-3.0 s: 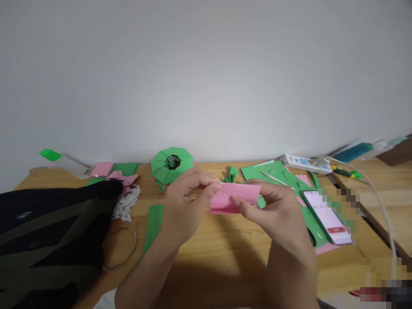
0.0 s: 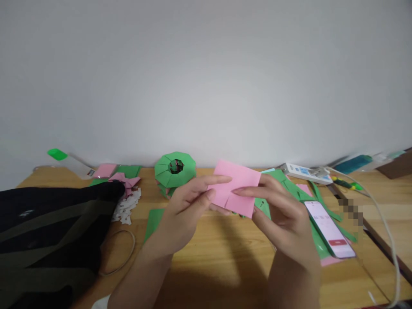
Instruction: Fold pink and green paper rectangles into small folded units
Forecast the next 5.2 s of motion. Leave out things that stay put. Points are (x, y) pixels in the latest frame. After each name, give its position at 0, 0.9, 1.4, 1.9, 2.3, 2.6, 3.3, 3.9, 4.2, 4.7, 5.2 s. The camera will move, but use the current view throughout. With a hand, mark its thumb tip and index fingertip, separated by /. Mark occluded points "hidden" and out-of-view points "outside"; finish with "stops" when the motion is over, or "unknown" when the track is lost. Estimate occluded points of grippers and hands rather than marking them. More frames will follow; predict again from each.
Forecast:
pink paper rectangle: (234, 188) (239, 183) (256, 182) (249, 181) (251, 181) (250, 181) (251, 180) (255, 183) (255, 185) (252, 184) (252, 184)
left hand: (219, 190)/(231, 179) (230, 196)/(234, 185) (237, 200)/(227, 168) (231, 192)/(231, 185) (230, 200)/(243, 186) (230, 194)/(232, 176) (226, 185)/(225, 171) (238, 198)/(244, 200) (238, 198)/(245, 203) (235, 194)/(238, 200) (230, 194)/(235, 207)
right hand: (249, 205)/(238, 194) (248, 188)/(270, 162) (255, 181)/(255, 189) (240, 192)/(242, 192) (244, 185)/(243, 193) (244, 186)/(242, 194) (243, 182)/(243, 192) (247, 186)/(248, 196) (246, 189)/(247, 198) (237, 194)/(237, 195) (240, 191)/(243, 201)

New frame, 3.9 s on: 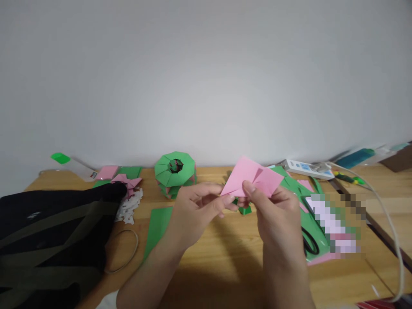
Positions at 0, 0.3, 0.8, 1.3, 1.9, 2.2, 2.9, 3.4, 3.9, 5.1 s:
pink paper rectangle: (252, 179) (252, 181) (248, 180) (249, 181) (245, 173) (240, 173) (238, 170) (229, 206) (223, 189) (237, 186)
left hand: (235, 195)/(241, 196) (235, 195)/(242, 200) (232, 191)/(235, 196) (227, 191)/(233, 204) (225, 188)/(229, 199) (224, 189)/(229, 197) (221, 186)/(225, 196) (226, 194)/(222, 206) (217, 186)/(209, 157) (215, 192)/(224, 180)
right hand: (244, 182)/(245, 193) (243, 186)/(244, 195) (234, 191)/(234, 192) (237, 188)/(241, 198) (229, 189)/(231, 191) (238, 185)/(233, 199) (256, 177)/(252, 184) (247, 188)/(236, 191) (238, 203)/(228, 190) (245, 203)/(239, 189)

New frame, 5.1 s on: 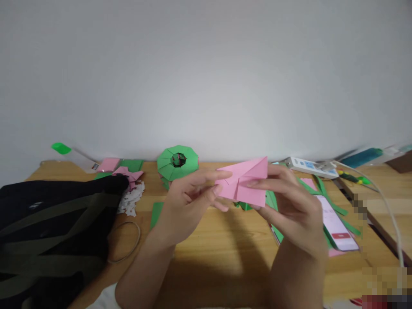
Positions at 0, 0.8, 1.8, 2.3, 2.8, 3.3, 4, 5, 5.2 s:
pink paper rectangle: (245, 182) (242, 179) (244, 178) (241, 179) (242, 180) (235, 178) (233, 176) (249, 178) (254, 177)
left hand: (221, 187)/(232, 175) (218, 188)/(232, 176) (234, 190)/(236, 179) (230, 188)/(233, 180) (232, 189)/(228, 170) (236, 187)/(228, 177) (234, 185)/(227, 176) (244, 190)/(242, 177) (242, 195)/(233, 162)
right hand: (252, 200)/(248, 186) (248, 195)/(248, 175) (252, 179)/(256, 182) (248, 178)/(263, 153) (250, 179)/(265, 154) (234, 187)/(242, 164) (244, 182)/(249, 189) (250, 182)/(252, 193) (257, 181)/(257, 190)

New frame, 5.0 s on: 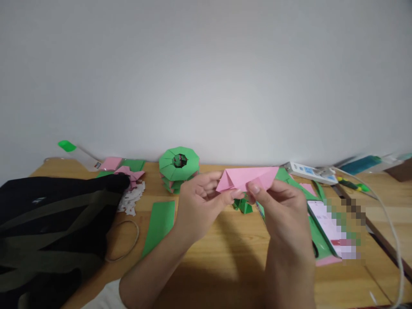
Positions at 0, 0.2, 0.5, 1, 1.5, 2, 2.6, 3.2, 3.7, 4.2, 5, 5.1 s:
pink paper rectangle: (247, 179) (253, 178) (251, 177) (253, 176) (256, 174) (255, 175) (257, 177) (254, 177) (251, 175) (258, 174) (251, 174) (250, 174)
left hand: (243, 191)/(240, 178) (240, 195)/(232, 163) (233, 191)/(236, 184) (235, 191)/(233, 185) (235, 193)/(241, 189) (232, 191)/(240, 193) (236, 194)/(245, 189) (231, 189)/(243, 187) (230, 189)/(239, 188) (225, 185)/(232, 171) (234, 193)/(235, 183) (231, 194)/(231, 168)
right hand: (249, 183)/(250, 193) (256, 182)/(255, 191) (255, 184)/(252, 185) (243, 186)/(244, 190) (248, 181)/(249, 191) (239, 188)/(243, 191) (239, 193)/(244, 195) (236, 191)/(241, 189) (236, 189)/(240, 192) (239, 185)/(242, 190) (245, 183)/(247, 195) (244, 183)/(248, 197)

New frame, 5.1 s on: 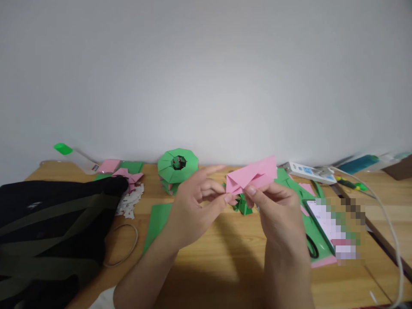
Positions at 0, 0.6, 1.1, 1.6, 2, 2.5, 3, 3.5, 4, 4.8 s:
pink paper rectangle: (251, 176) (246, 181) (249, 187) (249, 188) (248, 186) (243, 181) (243, 181) (245, 181) (241, 177) (239, 183)
left hand: (232, 196)/(231, 170) (232, 201)/(244, 190) (231, 201)/(246, 194) (231, 199)/(245, 193) (234, 198)/(238, 196) (229, 193)/(234, 190) (229, 195)/(230, 192) (229, 197)/(232, 193) (230, 190)/(229, 185) (237, 196)/(238, 186)
right hand: (245, 185)/(249, 200) (258, 197)/(280, 161) (254, 192)/(258, 192) (256, 191)/(262, 189) (256, 191)/(260, 186) (230, 199)/(231, 196) (235, 193)/(236, 192) (250, 188)/(255, 200) (253, 185)/(248, 194) (245, 186)/(244, 197)

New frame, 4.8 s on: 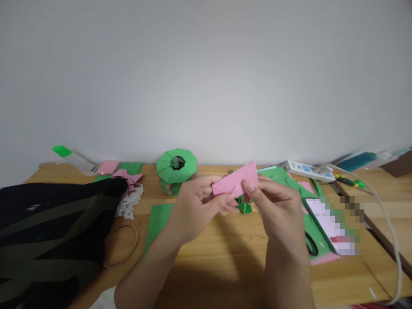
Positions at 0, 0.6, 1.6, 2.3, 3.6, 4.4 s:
pink paper rectangle: (236, 182) (245, 181) (224, 189) (235, 202) (224, 185) (239, 167)
left hand: (234, 195)/(235, 185) (236, 196)/(246, 174) (215, 175)/(221, 184) (219, 190)/(224, 168) (222, 180)/(221, 184) (221, 174)/(221, 177)
right hand: (242, 185)/(241, 196) (260, 174)/(256, 191) (249, 196)/(240, 199) (243, 188)/(239, 185) (236, 186)/(238, 170) (240, 177)/(229, 211)

